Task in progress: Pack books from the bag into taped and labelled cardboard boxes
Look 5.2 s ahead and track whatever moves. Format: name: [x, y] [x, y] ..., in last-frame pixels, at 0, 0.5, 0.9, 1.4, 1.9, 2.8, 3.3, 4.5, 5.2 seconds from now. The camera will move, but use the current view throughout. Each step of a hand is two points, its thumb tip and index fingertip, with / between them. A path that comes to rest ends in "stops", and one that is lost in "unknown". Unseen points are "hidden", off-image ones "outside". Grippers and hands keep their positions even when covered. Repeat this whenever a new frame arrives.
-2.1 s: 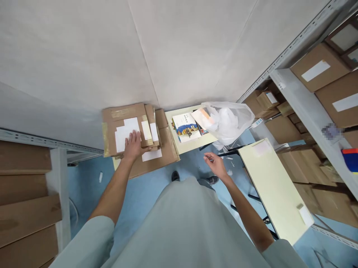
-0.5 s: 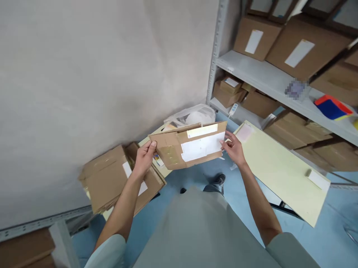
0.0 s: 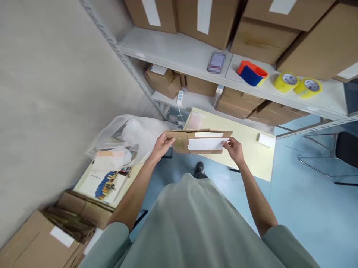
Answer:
small cardboard box with white labels: [199, 141] [213, 136] [215, 138] [215, 137] [221, 138] stops
orange and blue tape dispenser: [252, 73] [252, 73] [252, 73] [252, 73] [252, 73] [252, 73] [252, 73] [248, 71] [224, 115]
left hand: [176, 138]/[174, 134] [198, 134]/[201, 128] [201, 131]/[204, 126] [202, 127]/[202, 129] [213, 128]/[208, 130] [214, 133]/[208, 122] [213, 129]/[211, 129] [236, 86]/[241, 86] [208, 108]/[210, 106]
right hand: [223, 141]/[224, 141] [231, 139]/[231, 142] [231, 139]/[229, 139] [231, 131]/[228, 134] [238, 133]/[235, 135] [238, 137]/[242, 126] [240, 133]/[237, 135] [245, 75]/[250, 71] [223, 121]/[229, 114]

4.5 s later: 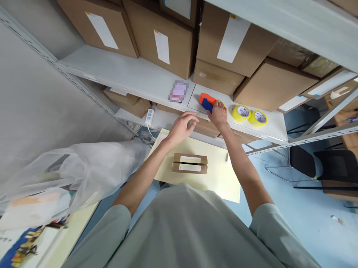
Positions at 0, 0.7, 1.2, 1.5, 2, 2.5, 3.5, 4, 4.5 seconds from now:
orange and blue tape dispenser: [209, 103] [186, 149] [179, 156] [178, 159] [174, 166] [191, 165] [177, 159] [180, 163] [186, 166]
left hand: [193, 123]/[198, 123] [163, 148]/[167, 144] [162, 160]/[161, 153] [154, 162]/[157, 156] [158, 158]/[159, 162] [158, 161]/[160, 167] [175, 159]/[174, 164] [176, 170]/[174, 159] [181, 169]/[183, 162]
right hand: [207, 107]/[211, 103] [184, 155]/[192, 146] [178, 166]/[186, 154] [176, 169]/[184, 158] [171, 174]/[183, 167] [185, 167]/[200, 166] [173, 159]/[189, 160] [175, 164]/[190, 163] [181, 168]/[195, 166]

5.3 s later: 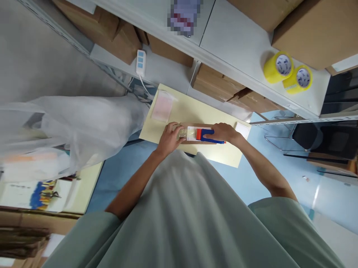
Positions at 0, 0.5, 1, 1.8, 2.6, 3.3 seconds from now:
small cardboard box with white labels: [196, 134] [198, 134] [201, 133] [200, 134] [207, 135] [200, 139]
orange and blue tape dispenser: [208, 136] [210, 136] [239, 136] [229, 136] [234, 109] [232, 36]
left hand: [185, 139]/[185, 127] [192, 140]/[192, 122] [191, 141]/[193, 122] [192, 142]/[192, 122] [211, 125]/[208, 101] [209, 85]/[212, 62]
right hand: [204, 137]/[212, 136] [205, 137]/[211, 135] [231, 138]/[242, 141] [225, 137]/[230, 136] [231, 115]/[236, 109] [232, 45]/[236, 36]

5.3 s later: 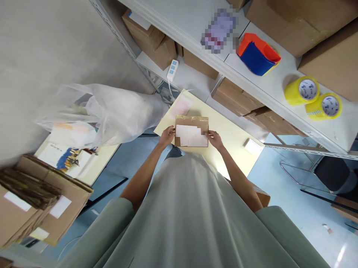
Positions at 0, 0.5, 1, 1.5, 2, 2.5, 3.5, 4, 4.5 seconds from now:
small cardboard box with white labels: [192, 132] [200, 126] [199, 130] [204, 130] [214, 129] stops
pink book in a white padded sleeve: [180, 109] [180, 109] [180, 109] [180, 109] [180, 109] [181, 109] [196, 100] [235, 130] [248, 125]
right hand: [204, 132]/[206, 133] [220, 134]/[215, 139] [218, 138]/[217, 142] [224, 141]/[223, 146] [232, 142]/[229, 147] [230, 148]/[230, 150] [223, 134]/[222, 134] [229, 136]/[251, 125] [237, 143]/[236, 138]

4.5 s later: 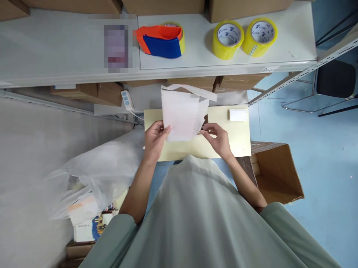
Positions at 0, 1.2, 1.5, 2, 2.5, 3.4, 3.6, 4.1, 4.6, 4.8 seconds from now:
small cardboard box with white labels: [204, 124] [204, 124] [204, 124] [204, 124] [184, 125] [185, 132] [184, 138] stops
pink book in a white padded sleeve: [183, 115] [183, 120] [180, 112] [186, 127] [185, 137] stops
left hand: [172, 126]/[169, 125] [175, 128]/[168, 118] [174, 120]/[175, 107] [178, 127]/[182, 124] [165, 122]/[168, 115] [164, 136]/[166, 139] [165, 142]/[166, 145] [168, 145]/[166, 141] [178, 148]/[174, 140] [173, 142]/[166, 131]
right hand: [201, 130]/[203, 124] [188, 129]/[190, 124] [196, 119]/[191, 116] [198, 126]/[191, 124] [205, 121]/[200, 119] [207, 137]/[207, 140] [206, 142]/[205, 144] [200, 127]/[203, 124] [199, 124]/[202, 125] [200, 130]/[202, 129]

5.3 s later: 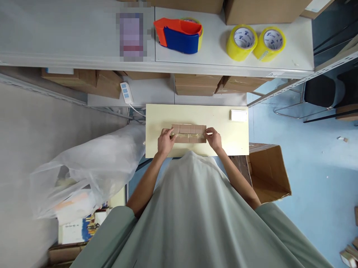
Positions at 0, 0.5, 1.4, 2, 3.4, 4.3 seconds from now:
orange and blue tape dispenser: [179, 36] [179, 36] [179, 36] [178, 36] [175, 133] [181, 142]
left hand: [176, 135]/[175, 129] [177, 136]/[179, 133] [170, 94]/[171, 95] [151, 96]/[159, 95] [149, 136]/[153, 132] [150, 147]/[158, 140]
right hand: [206, 134]/[205, 132] [209, 135]/[208, 135] [198, 81]/[198, 82] [179, 50]/[184, 37] [176, 143]/[177, 133] [178, 153]/[186, 140]

